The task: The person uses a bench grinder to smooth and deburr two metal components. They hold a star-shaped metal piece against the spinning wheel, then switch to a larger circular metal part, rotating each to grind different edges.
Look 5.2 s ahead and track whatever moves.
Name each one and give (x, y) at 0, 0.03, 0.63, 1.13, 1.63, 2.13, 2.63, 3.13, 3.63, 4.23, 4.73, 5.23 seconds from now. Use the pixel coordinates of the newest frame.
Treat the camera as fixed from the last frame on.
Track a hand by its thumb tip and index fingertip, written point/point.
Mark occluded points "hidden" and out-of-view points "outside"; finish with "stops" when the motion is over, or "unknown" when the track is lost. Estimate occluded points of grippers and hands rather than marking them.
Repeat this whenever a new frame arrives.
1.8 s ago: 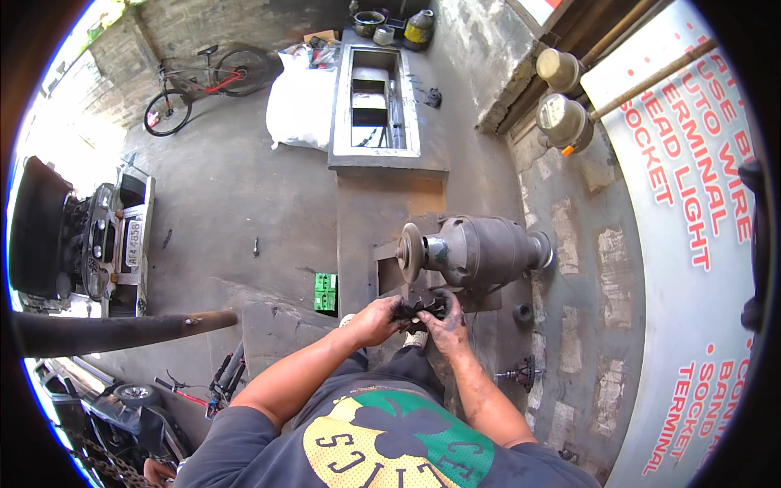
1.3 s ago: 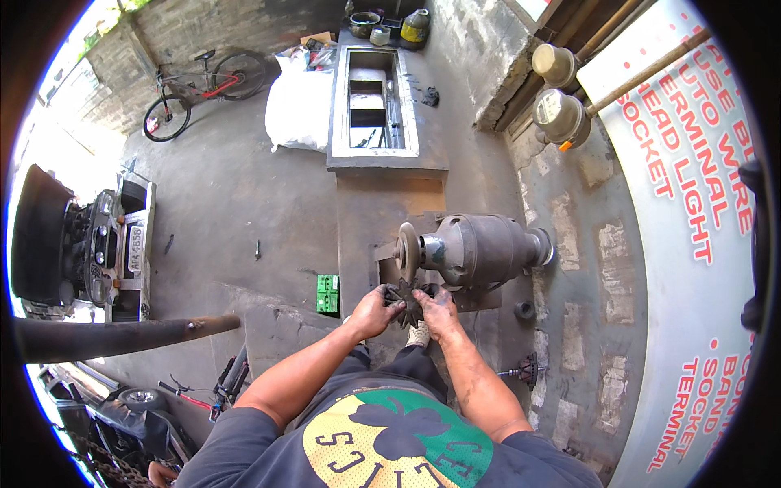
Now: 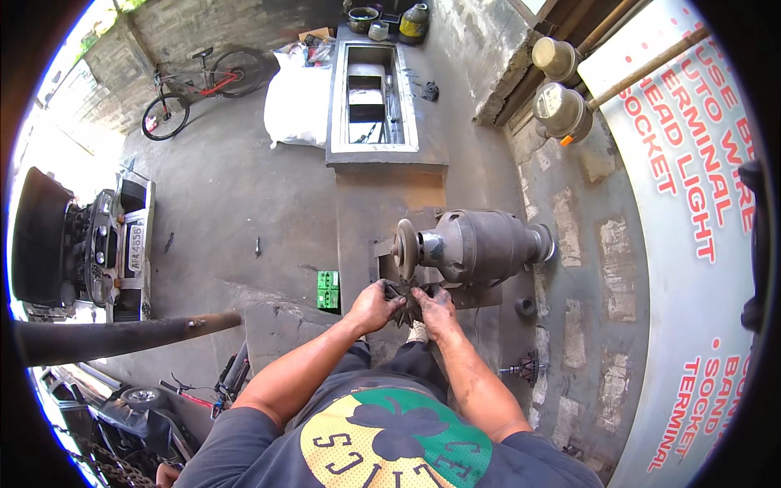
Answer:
star-shaped metal fan: (406, 301) (407, 301) (411, 295) (407, 297) (409, 295) (407, 296) (411, 290) (422, 304) (511, 340) (517, 302) (528, 306) (528, 306)
left hand: (404, 300)/(395, 294) (405, 301)/(396, 295) (410, 304)/(402, 291) (405, 299)/(395, 289) (408, 300)/(398, 289) (404, 300)/(395, 290) (408, 301)/(402, 288) (400, 311)/(392, 301) (333, 333)/(324, 315) (341, 346)/(327, 335) (368, 330)/(359, 315) (403, 335)/(392, 325)
right hand: (415, 288)/(417, 287) (415, 288)/(417, 287) (420, 289)/(422, 286) (417, 286)/(417, 280) (419, 290)/(424, 286) (415, 284)/(416, 278) (419, 293)/(428, 290) (419, 302)/(430, 291) (499, 343)/(498, 339) (507, 310)/(504, 314) (513, 379)/(506, 375) (522, 362)/(517, 364)

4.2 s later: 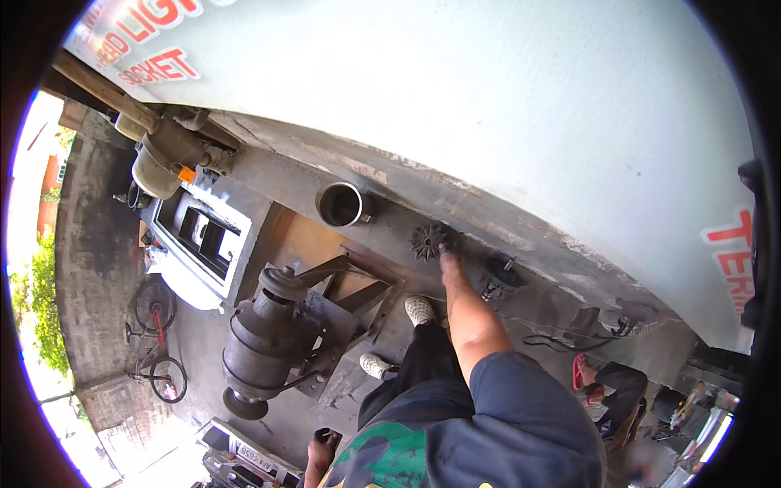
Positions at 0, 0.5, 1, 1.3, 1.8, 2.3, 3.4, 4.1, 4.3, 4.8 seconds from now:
round metal alternator housing with shaft: (503, 274) (503, 274) (489, 289) (409, 360) (324, 414) (305, 410) stops
left hand: (336, 434)/(328, 431) (337, 410)/(327, 403) (350, 401)/(343, 395) (374, 378)/(383, 365) (320, 428)/(326, 390) (309, 416)/(311, 383) (287, 410)/(312, 399) (287, 406)/(316, 404) stops
right hand: (442, 242)/(447, 242) (518, 290)/(508, 291) (495, 286)/(497, 287) (425, 365)/(430, 347) (320, 426)/(338, 401) (292, 429)/(286, 407) (285, 414)/(291, 399) (281, 418)/(287, 404) (281, 414)/(284, 399) (280, 416)/(286, 406)

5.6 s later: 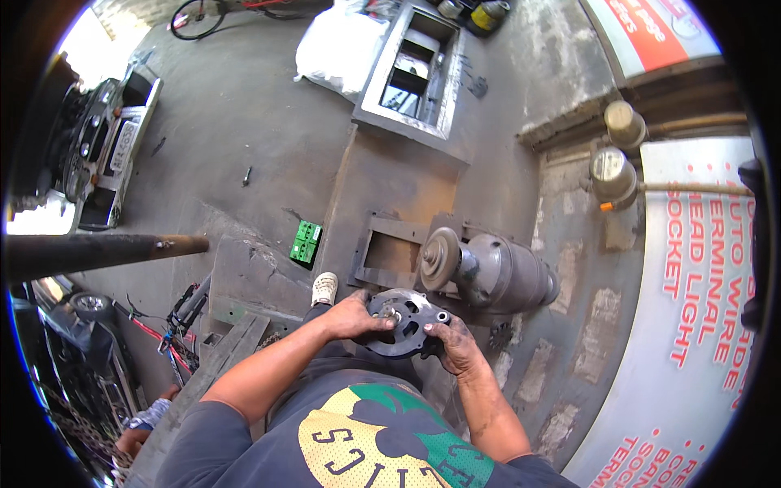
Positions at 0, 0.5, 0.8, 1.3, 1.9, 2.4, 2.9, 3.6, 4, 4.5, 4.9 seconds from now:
round metal alternator housing with shaft: (398, 322) (405, 321) (397, 307) (400, 306) (401, 305) (406, 306) (394, 310) (407, 316) stops
left hand: (394, 324)/(377, 304) (401, 315)/(391, 293) (396, 295)/(386, 290) (400, 292)/(389, 292) (404, 289)/(393, 291) (414, 289)/(402, 291) (396, 296)/(379, 294) (410, 299)/(400, 298) (407, 309)/(398, 303) (416, 299)/(403, 302) (416, 304)/(398, 307)
right hand: (428, 327)/(419, 313) (409, 334)/(418, 319) (407, 310)/(409, 302) (411, 309)/(412, 301) (419, 310)/(417, 301) (426, 308)/(424, 299) (412, 310)/(409, 300) (430, 307)/(420, 304) (416, 330)/(420, 311) (425, 314)/(424, 305) (426, 321)/(425, 308)

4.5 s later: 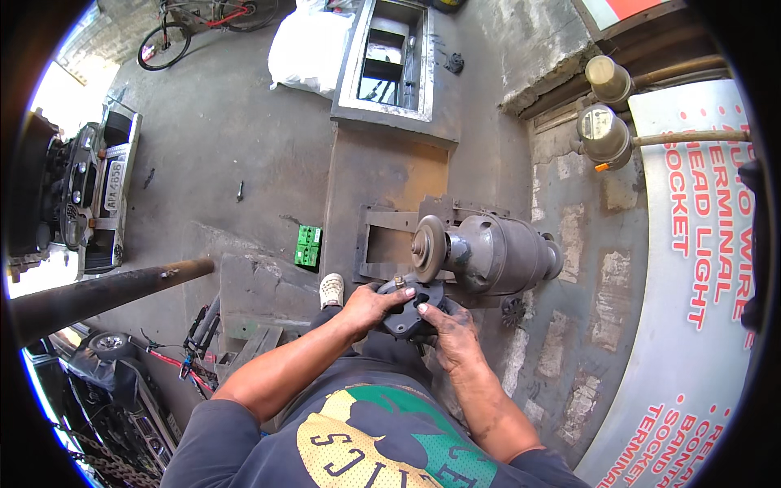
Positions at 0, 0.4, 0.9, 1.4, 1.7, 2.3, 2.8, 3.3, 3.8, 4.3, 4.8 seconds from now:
round metal alternator housing with shaft: (409, 306) (408, 309) (403, 314) (418, 314) (417, 308) (414, 306) (414, 321) (413, 317) (414, 312) stops
left hand: (412, 293)/(401, 296) (412, 298)/(397, 302) (406, 307)/(384, 310) (418, 303)/(400, 299) (418, 293)/(417, 293) (414, 291)/(409, 297) (400, 316)/(392, 305) (396, 281)/(413, 297) (397, 280)/(415, 295) (403, 279)/(419, 291) (399, 285)/(415, 291)
right hand: (421, 308)/(421, 297) (422, 315)/(421, 301) (418, 324)/(417, 306) (437, 318)/(433, 302) (432, 305)/(429, 294) (431, 299)/(425, 295) (440, 322)/(430, 308) (424, 341)/(440, 318) (427, 316)/(431, 302) (431, 315)/(432, 301) (428, 307)/(432, 294)

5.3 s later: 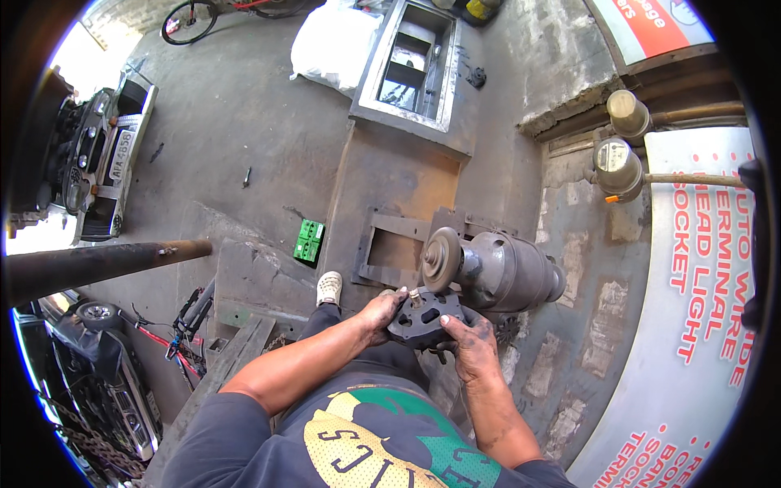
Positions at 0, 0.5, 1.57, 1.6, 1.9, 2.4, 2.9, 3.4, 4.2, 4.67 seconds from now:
round metal alternator housing with shaft: (423, 317) (419, 318) (422, 324) (422, 322) (419, 316) (416, 317) (419, 316) (412, 314) (413, 339) (415, 315)
left hand: (404, 289)/(421, 299) (396, 291)/(415, 298) (407, 295)/(412, 308) (408, 293)/(413, 305) (402, 293)/(409, 304) (396, 292)/(405, 302) (399, 293)/(405, 303) (389, 292)/(396, 303) (405, 309)/(413, 322) (399, 292)/(407, 304)
right hand: (443, 317)/(444, 307) (441, 313)/(436, 308) (434, 334)/(439, 318) (435, 329)/(439, 313) (434, 317)/(435, 304) (434, 314)/(436, 305) (439, 313)/(438, 305) (435, 308)/(429, 301) (434, 353)/(446, 340) (428, 324)/(432, 305)

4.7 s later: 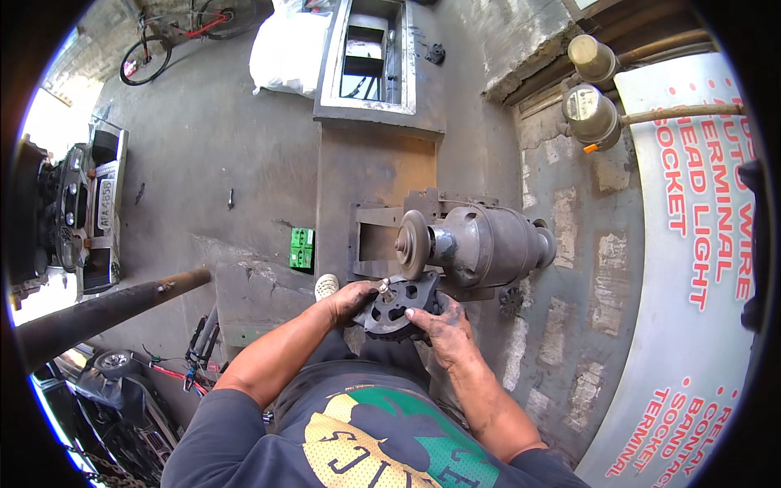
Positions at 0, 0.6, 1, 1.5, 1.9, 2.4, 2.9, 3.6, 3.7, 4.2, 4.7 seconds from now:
round metal alternator housing with shaft: (400, 306) (394, 303) (392, 304) (388, 306) (390, 303) (382, 327) (394, 311) (394, 307) (400, 307) (395, 308) (390, 307)
left hand: (383, 285)/(394, 295) (383, 282)/(394, 293) (379, 282)/(389, 294) (371, 289)/(387, 300) (379, 280)/(390, 294) (376, 288)/(396, 307) (386, 281)/(402, 292) (387, 282)/(403, 287) (392, 278)/(408, 286) (384, 283)/(400, 288) (378, 284)/(395, 290)
right hand: (410, 314)/(413, 293) (413, 304)/(414, 291) (412, 305)/(410, 291) (407, 300)/(403, 292) (412, 297)/(407, 291) (413, 329)/(405, 311) (407, 319)/(413, 301) (415, 304)/(415, 294) (420, 303)/(418, 294) (416, 300)/(412, 293) (410, 299)/(406, 298)

